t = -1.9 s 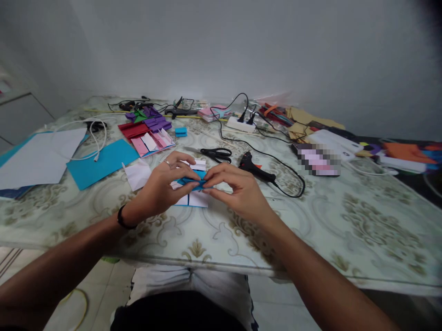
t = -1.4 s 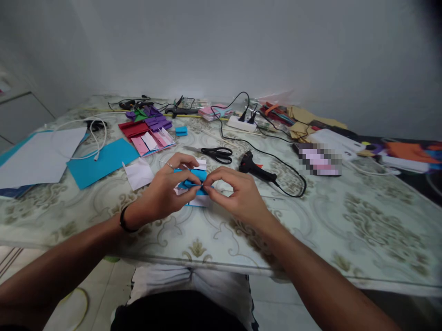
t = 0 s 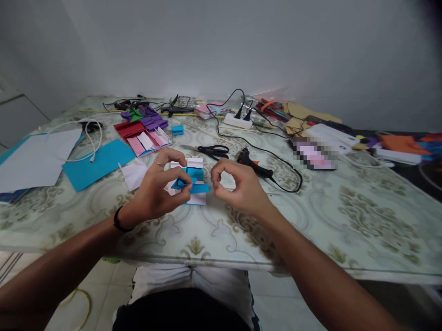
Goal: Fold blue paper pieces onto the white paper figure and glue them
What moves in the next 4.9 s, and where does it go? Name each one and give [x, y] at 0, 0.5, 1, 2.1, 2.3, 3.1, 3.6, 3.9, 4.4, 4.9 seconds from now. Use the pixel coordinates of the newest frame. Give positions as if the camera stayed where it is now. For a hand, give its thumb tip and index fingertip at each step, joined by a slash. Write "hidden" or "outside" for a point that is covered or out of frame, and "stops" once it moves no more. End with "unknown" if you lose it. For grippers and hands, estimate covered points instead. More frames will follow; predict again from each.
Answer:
folded blue paper piece: [193, 187] [200, 189] [201, 191] [200, 191] [199, 192] [192, 188] [197, 185] [199, 189] [193, 180] [196, 184]
left hand: [187, 183]/[188, 187] [193, 185]/[194, 189] [191, 188]/[192, 191] [197, 189]/[200, 191] [195, 187]/[197, 192] [195, 182]/[194, 188] [198, 187]/[199, 187] [196, 191]/[198, 195] [191, 180]/[191, 183] [190, 182]/[191, 185]
right hand: [215, 185]/[217, 187] [202, 188]/[201, 192] [201, 190]/[203, 194] [204, 190]/[205, 191] [203, 191]/[205, 194] [200, 187]/[203, 187] [203, 185]/[205, 187] [203, 192]/[203, 193] [207, 184]/[209, 178] [202, 185]/[203, 187]

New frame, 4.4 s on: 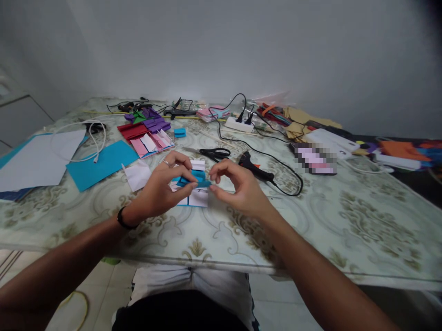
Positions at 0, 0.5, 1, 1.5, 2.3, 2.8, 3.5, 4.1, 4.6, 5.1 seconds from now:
folded blue paper piece: [196, 182] [198, 186] [193, 192] [201, 192] [204, 183] [199, 185] [203, 185] [202, 176] stops
left hand: [194, 182]/[194, 184] [193, 184]/[194, 187] [192, 194]/[196, 197] [188, 190]/[190, 194] [197, 188]/[202, 180] [195, 184]/[201, 179] [203, 198]/[204, 181] [196, 188]/[199, 186] [197, 190]/[196, 187] [189, 188]/[197, 184]
right hand: [210, 186]/[211, 180] [204, 187]/[206, 189] [199, 195]/[198, 196] [205, 192]/[207, 193] [207, 179]/[213, 174] [202, 189]/[202, 182] [204, 184]/[208, 177] [211, 180]/[210, 170] [212, 190]/[201, 181] [212, 186]/[203, 180]

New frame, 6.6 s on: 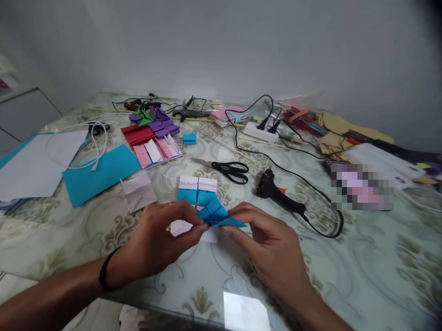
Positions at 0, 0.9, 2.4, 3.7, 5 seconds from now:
left hand: [206, 226]/[201, 231] [210, 242]/[215, 228] [220, 230]/[235, 226] [219, 230]/[218, 207] [215, 230]/[213, 206]
right hand: [218, 224]/[219, 226] [222, 223]/[221, 225] [233, 219]/[231, 226] [226, 218]/[237, 234] [213, 222]/[219, 232]

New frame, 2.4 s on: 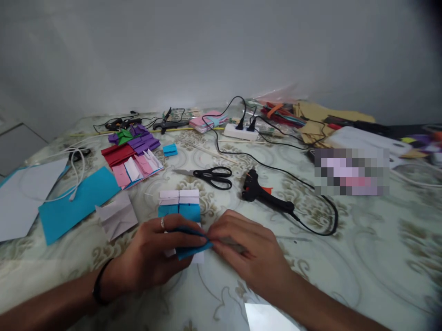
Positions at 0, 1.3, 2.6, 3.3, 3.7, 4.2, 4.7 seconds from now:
folded blue paper piece: [192, 244] [196, 236] [186, 235] [182, 239] [184, 236] [184, 238] [183, 240]
left hand: [196, 251]/[208, 246] [199, 249]/[196, 224] [183, 256]/[182, 226] [184, 248]/[171, 260] [187, 244]/[175, 259] [184, 253]/[182, 262] [181, 254]/[178, 262]
right hand: [207, 237]/[205, 246] [203, 236]/[218, 251] [182, 245]/[194, 254] [178, 250]/[196, 255] [180, 250]/[194, 252] [180, 257]/[197, 260] [182, 263]/[175, 219]

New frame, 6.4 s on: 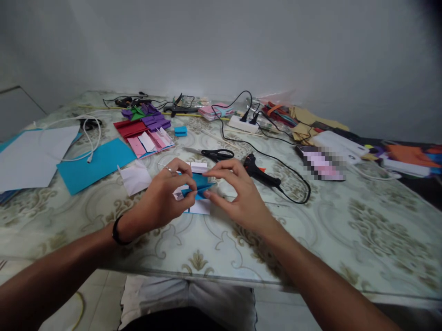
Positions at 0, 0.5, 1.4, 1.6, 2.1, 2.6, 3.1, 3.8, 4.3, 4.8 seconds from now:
folded blue paper piece: [198, 186] [195, 194] [202, 200] [201, 200] [199, 188] [205, 198] [205, 201] [209, 203] [204, 204] [213, 199]
left hand: [191, 189]/[196, 193] [191, 193]/[196, 196] [199, 198]/[200, 207] [197, 198]/[196, 207] [193, 189]/[194, 196] [201, 195]/[203, 200] [200, 197]/[202, 202] [194, 200]/[199, 206] [198, 200]/[201, 206] [189, 192]/[191, 197]
right hand: [205, 191]/[201, 179] [205, 193]/[203, 195] [206, 200]/[207, 203] [209, 201]/[210, 204] [218, 191]/[217, 186] [209, 198]/[208, 200] [208, 200]/[208, 202] [211, 203]/[212, 205] [206, 203]/[206, 205] [216, 197]/[218, 200]

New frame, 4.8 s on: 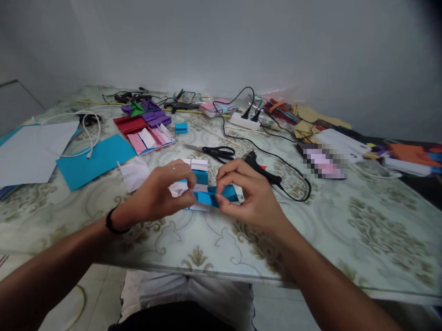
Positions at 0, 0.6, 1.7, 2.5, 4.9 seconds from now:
folded blue paper piece: [214, 196] [204, 199] [212, 194] [206, 190] [204, 184]
left hand: [190, 189]/[191, 194] [199, 195]/[201, 202] [185, 187]/[183, 192] [204, 199]/[211, 191] [202, 187]/[202, 182]
right hand: [217, 194]/[218, 197] [209, 198]/[209, 200] [220, 192]/[221, 194] [209, 187]/[213, 186] [211, 184]/[206, 180]

